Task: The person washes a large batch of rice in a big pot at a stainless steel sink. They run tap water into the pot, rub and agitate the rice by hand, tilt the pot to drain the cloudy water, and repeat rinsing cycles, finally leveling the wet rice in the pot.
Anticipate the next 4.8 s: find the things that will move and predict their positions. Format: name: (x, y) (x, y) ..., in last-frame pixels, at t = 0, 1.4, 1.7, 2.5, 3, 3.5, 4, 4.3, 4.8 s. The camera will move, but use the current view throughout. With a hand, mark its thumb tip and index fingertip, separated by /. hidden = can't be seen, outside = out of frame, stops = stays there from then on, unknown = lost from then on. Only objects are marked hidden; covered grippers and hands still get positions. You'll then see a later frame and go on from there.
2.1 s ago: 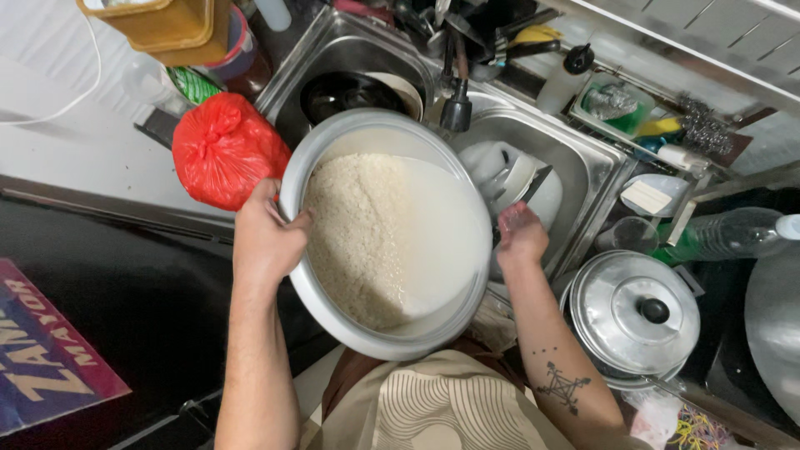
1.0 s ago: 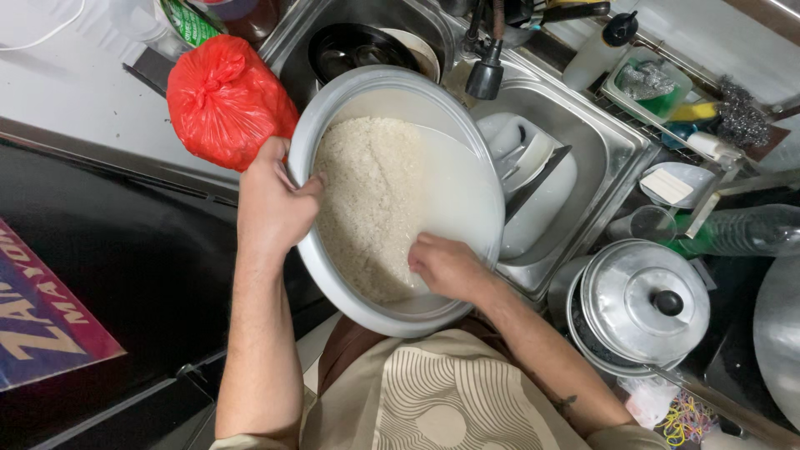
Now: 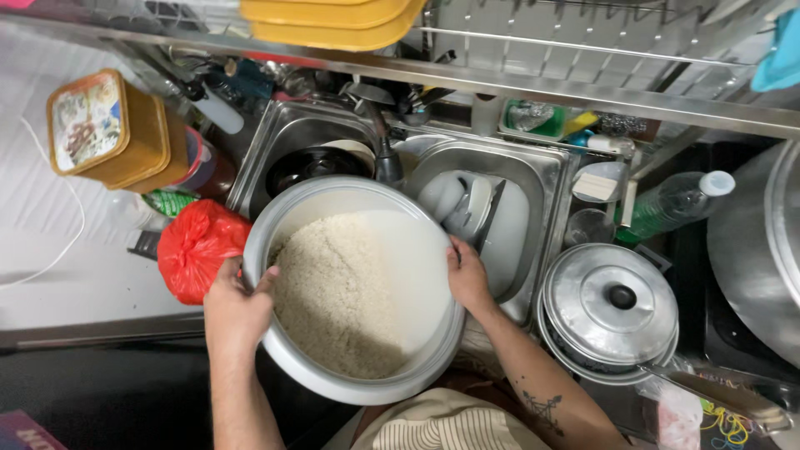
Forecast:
large grey pot of rice: (355, 290) (354, 294) (353, 295) (340, 294) (336, 292) (343, 283) (345, 284) (338, 295) (346, 294)
left hand: (274, 270)/(250, 264) (273, 279)/(255, 269) (274, 278)/(259, 269) (264, 266)/(250, 257) (255, 264)/(231, 250) (267, 254)/(247, 244) (270, 262)/(258, 245) (262, 267)/(250, 249) (262, 269)/(242, 249)
right hand: (448, 247)/(451, 235) (424, 222)/(438, 211) (443, 219)/(436, 231) (452, 235)/(433, 230) (445, 239)/(427, 235) (450, 238)/(432, 240) (465, 235)/(444, 229) (456, 244)/(435, 237) (445, 241)/(425, 237)

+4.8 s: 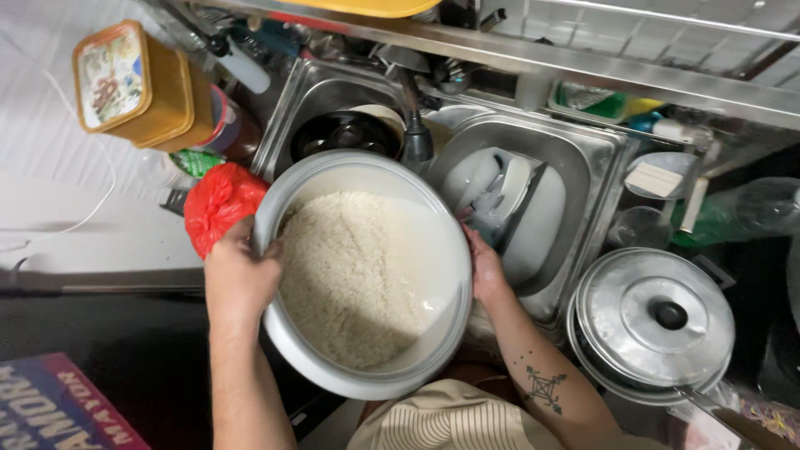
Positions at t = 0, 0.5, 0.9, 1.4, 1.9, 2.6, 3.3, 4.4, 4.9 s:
large grey pot of rice: (364, 274) (366, 270) (368, 268) (371, 268) (372, 266) (374, 267) (379, 268) (386, 263) (387, 263)
left hand: (278, 246)/(259, 224) (282, 236)/(261, 217) (283, 234)/(262, 214) (290, 231)/(269, 208) (290, 228)/(269, 205) (293, 226)/(272, 206) (299, 224)/(276, 201) (312, 216)/(285, 183) (315, 217)/(289, 186)
right hand: (472, 224)/(451, 217) (464, 218)/(460, 226) (476, 222)/(458, 228) (466, 235)/(456, 221) (465, 225)/(459, 226) (473, 224)/(459, 233) (465, 225)/(455, 222) (475, 220)/(460, 225) (483, 212)/(459, 217)

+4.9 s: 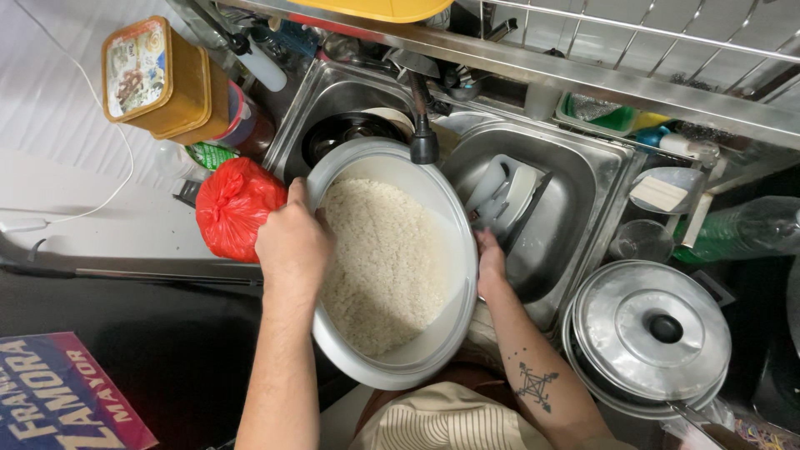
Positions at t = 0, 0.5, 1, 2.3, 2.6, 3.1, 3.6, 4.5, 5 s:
large grey pot of rice: (389, 262) (371, 269) (371, 269) (383, 266) stops
left hand: (321, 212)/(298, 181) (306, 222)/(283, 197) (310, 221)/(283, 195) (320, 212)/(301, 170) stops
right hand: (487, 218)/(463, 221) (483, 216)/(453, 211) (471, 213)/(443, 208) (463, 223)/(448, 227) (461, 222)/(445, 225) (470, 212)/(468, 200) (398, 240)/(413, 195) (457, 212)/(457, 199) (393, 240)/(403, 197)

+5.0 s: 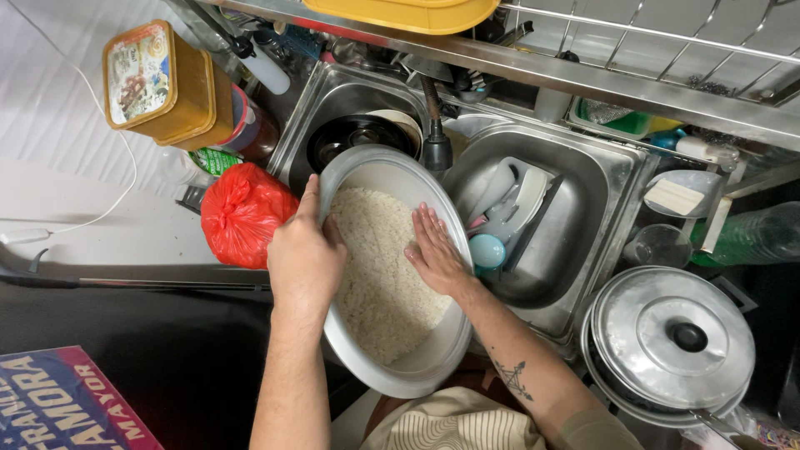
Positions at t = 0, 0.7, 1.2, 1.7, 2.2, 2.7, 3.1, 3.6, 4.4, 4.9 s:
left hand: (332, 218)/(312, 174) (344, 213)/(327, 167) (339, 215)/(320, 169) (333, 218)/(313, 171) (342, 216)/(322, 169) (364, 212)/(343, 163) (368, 211)/(346, 163) (371, 211)/(348, 164) stops
right hand: (403, 245)/(412, 201) (403, 244)/(419, 203) (410, 241)/(423, 201) (404, 244)/(421, 198) (407, 245)/(423, 201) (411, 247)/(427, 201) stops

